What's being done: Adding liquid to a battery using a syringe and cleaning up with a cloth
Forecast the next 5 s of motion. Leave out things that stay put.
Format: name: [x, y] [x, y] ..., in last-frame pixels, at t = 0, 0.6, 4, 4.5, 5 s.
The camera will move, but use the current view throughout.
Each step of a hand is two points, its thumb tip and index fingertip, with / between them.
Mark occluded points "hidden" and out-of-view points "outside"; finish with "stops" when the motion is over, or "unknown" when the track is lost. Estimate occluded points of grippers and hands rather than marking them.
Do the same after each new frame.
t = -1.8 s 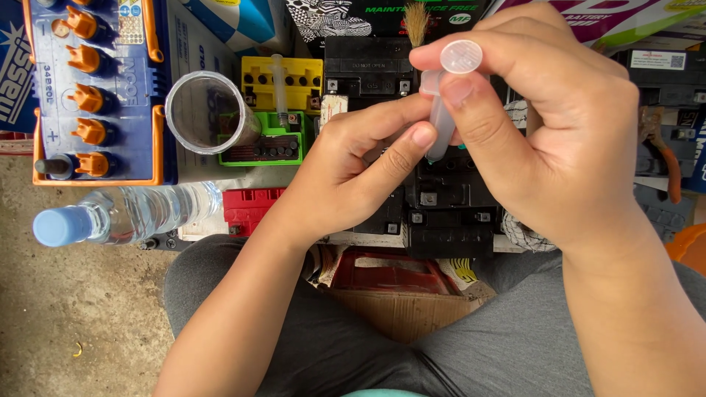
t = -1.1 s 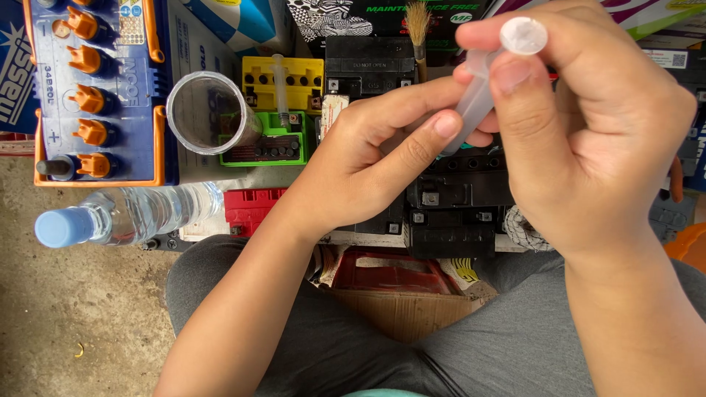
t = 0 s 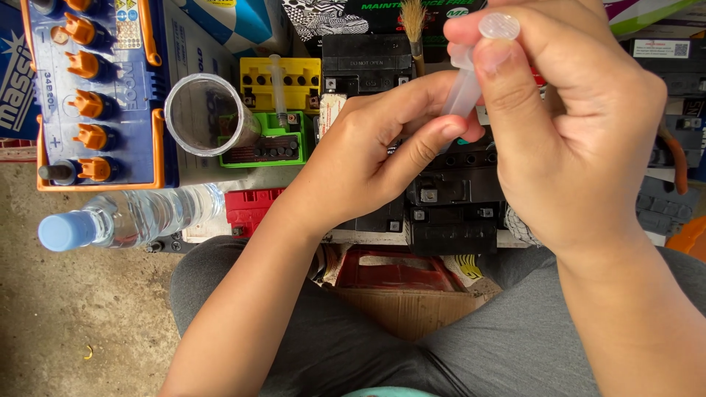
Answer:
clear syringe with green needle hub: [466, 88] [467, 79] hidden hidden [351, 144]
left hand: [458, 128]/[483, 100] [460, 128]/[481, 101] [420, 130]/[427, 51] [472, 251]/[481, 224] [307, 139]/[361, 116]
right hand: [497, 33]/[461, 36] [494, 11]/[469, 10] unknown

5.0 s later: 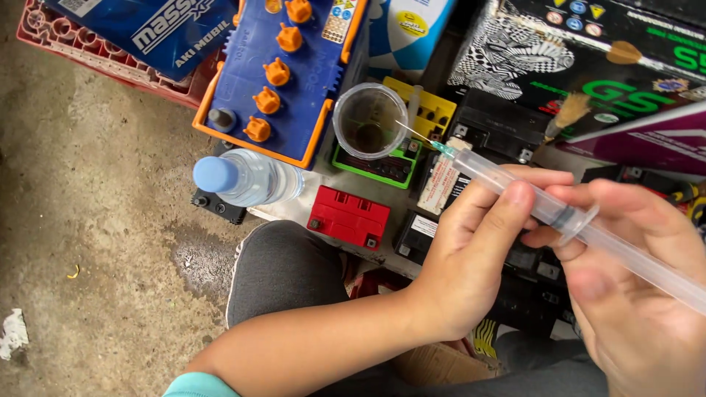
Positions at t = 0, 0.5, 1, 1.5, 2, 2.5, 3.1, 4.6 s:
clear syringe with green needle hub: [541, 205] [516, 198] [491, 192] [485, 193] [477, 198] [474, 183] outside [552, 157]
black-and-white checked cloth: [637, 227] [637, 227] [637, 227] [637, 227] [637, 227] [637, 227] [637, 227] outside
left hand: [519, 190]/[563, 186] [487, 183]/[533, 189] [465, 168]/[509, 176] [458, 174]/[506, 183] [457, 191]/[504, 194] [459, 178]/[508, 181] [650, 360]/[620, 347] [558, 188]/[558, 136]
right hand: [586, 274]/[601, 197] [678, 290]/[561, 192] [666, 318]/[519, 188] [630, 292]/[514, 196] [556, 258]/[520, 212] [521, 240]/[518, 190] outside outside/[698, 221]

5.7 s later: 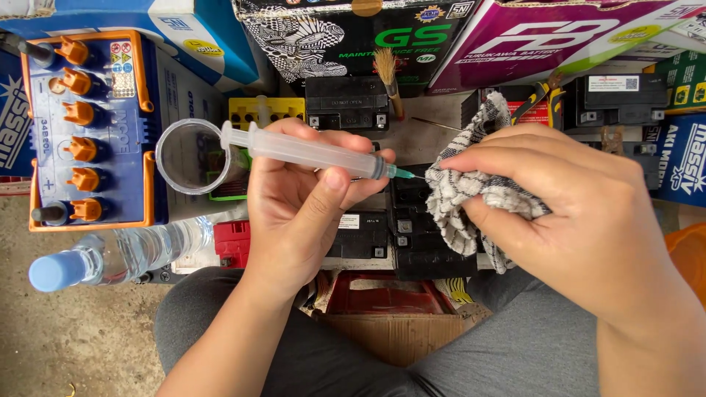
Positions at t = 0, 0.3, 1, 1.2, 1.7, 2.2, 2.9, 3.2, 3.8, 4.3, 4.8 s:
clear syringe with green needle hub: [312, 153] [296, 154] [288, 175] [287, 169] [290, 168] [289, 175] [302, 195] [307, 195] [306, 142] [348, 132] [410, 120]
black-and-white checked cloth: [480, 193] [497, 188] [512, 172] [525, 170] [518, 178] [504, 183] [503, 186] [498, 189] [552, 167] [509, 161] [509, 161]
left hand: [339, 175]/[317, 143] [328, 174]/[300, 144] [316, 182]/[281, 166] [309, 177]/[277, 154] [303, 179]/[284, 151] [311, 186]/[285, 159] [328, 207]/[292, 187] [331, 205]/[297, 187] [340, 174]/[313, 122] [380, 177]/[345, 130] [431, 168]/[405, 115]
right hand: [471, 187]/[453, 165] [500, 185]/[478, 154] [523, 160]/[511, 131] [550, 145]/[530, 118] [537, 165]/[521, 143] [515, 182]/[496, 155] [512, 180]/[491, 156] [496, 189]/[489, 160] [582, 112]/[587, 71] [577, 88]/[564, 52] [509, 147]/[518, 85]

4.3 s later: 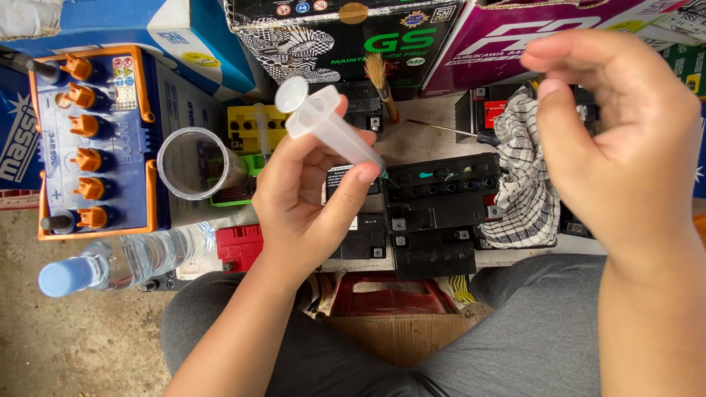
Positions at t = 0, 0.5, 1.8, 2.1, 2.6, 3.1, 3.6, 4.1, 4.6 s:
clear syringe with green needle hub: [336, 132] [394, 119] [427, 137] [426, 139] [425, 145] [442, 130] [440, 130] [417, 145] [424, 134]
left hand: [369, 174]/[334, 130] [416, 164]/[389, 113] [434, 179]/[420, 127] [432, 181]/[425, 131] [428, 184]/[428, 135] [432, 172]/[443, 122] [431, 173]/[440, 122] [419, 183]/[426, 141] [426, 172]/[432, 144]
right hand: [555, 83]/[539, 49] [486, 140]/[492, 81] [428, 125]/[422, 87] [427, 122]/[414, 87] [426, 126]/[420, 114] [454, 103]/[441, 95] [453, 103]/[444, 90] [419, 130]/[410, 117] [426, 108]/[414, 100]

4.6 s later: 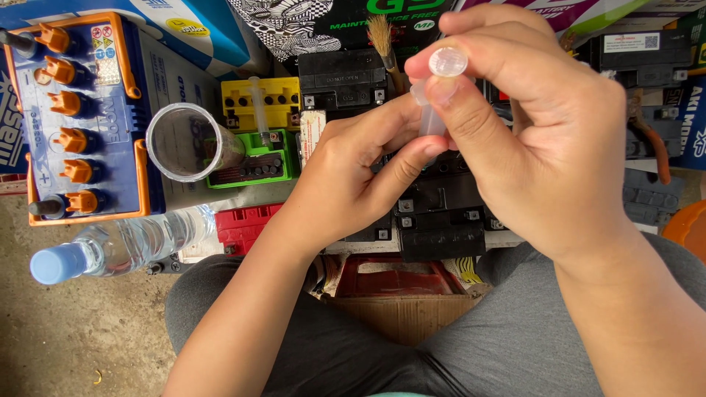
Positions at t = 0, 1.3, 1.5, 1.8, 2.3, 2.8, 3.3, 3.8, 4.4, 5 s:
clear syringe with green needle hub: [435, 105] [443, 99] [446, 100] [455, 101] [458, 102] [447, 111] [444, 128] [447, 131] [465, 122] [448, 119]
left hand: [436, 148]/[443, 117] [445, 149]/[459, 120] [447, 150]/[459, 124] [451, 154]/[463, 110] [451, 158]/[461, 114] [446, 153]/[455, 90] [428, 107]/[467, 146] [435, 118]/[477, 80] [438, 130]/[491, 101] [423, 112]/[441, 53]
right hand: [438, 72]/[424, 64] [456, 34]/[453, 29] [464, 40]/[462, 33] [460, 55]/[461, 50] [467, 68]/[467, 65] [449, 67]/[453, 67] [448, 68]/[451, 70] [464, 74]/[458, 73] [482, 81]/[476, 75] [456, 57]/[454, 48]

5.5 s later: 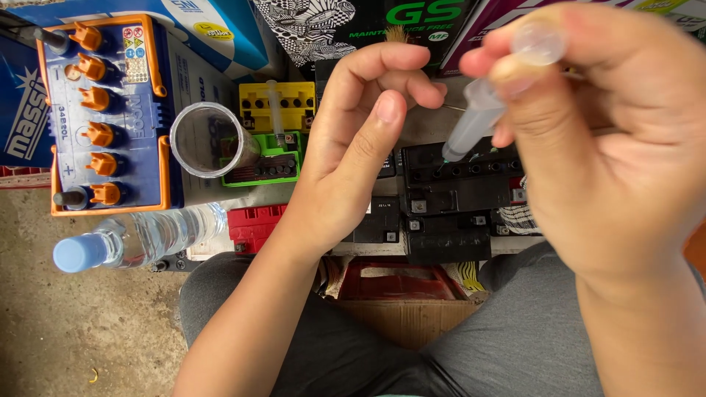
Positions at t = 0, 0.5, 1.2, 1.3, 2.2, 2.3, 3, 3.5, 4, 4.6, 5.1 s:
clear syringe with green needle hub: [485, 105] [600, 77] [351, 135] [331, 145] [305, 158] [306, 158] [478, 73] [623, 107] [568, 131] [473, 174] [461, 170]
left hand: [391, 104]/[418, 60] [345, 167]/[357, 172] [306, 147]/[341, 118] [288, 144]/[324, 128] [266, 156]/[310, 147] [268, 153]/[313, 146] [360, 192]/[400, 172] [441, 246]/[410, 117] [433, 231]/[432, 154] [437, 230]/[424, 147] [437, 230]/[421, 146]
right hand: [532, 56]/[518, 52] outside/[668, 5] [426, 141]/[418, 109] [405, 157]/[388, 109] [366, 170]/[345, 147] [365, 169]/[345, 146] [549, 86]/[538, 29] outside/[677, 35] [642, 102]/[586, 73] [482, 186]/[445, 141] [467, 182]/[430, 138]

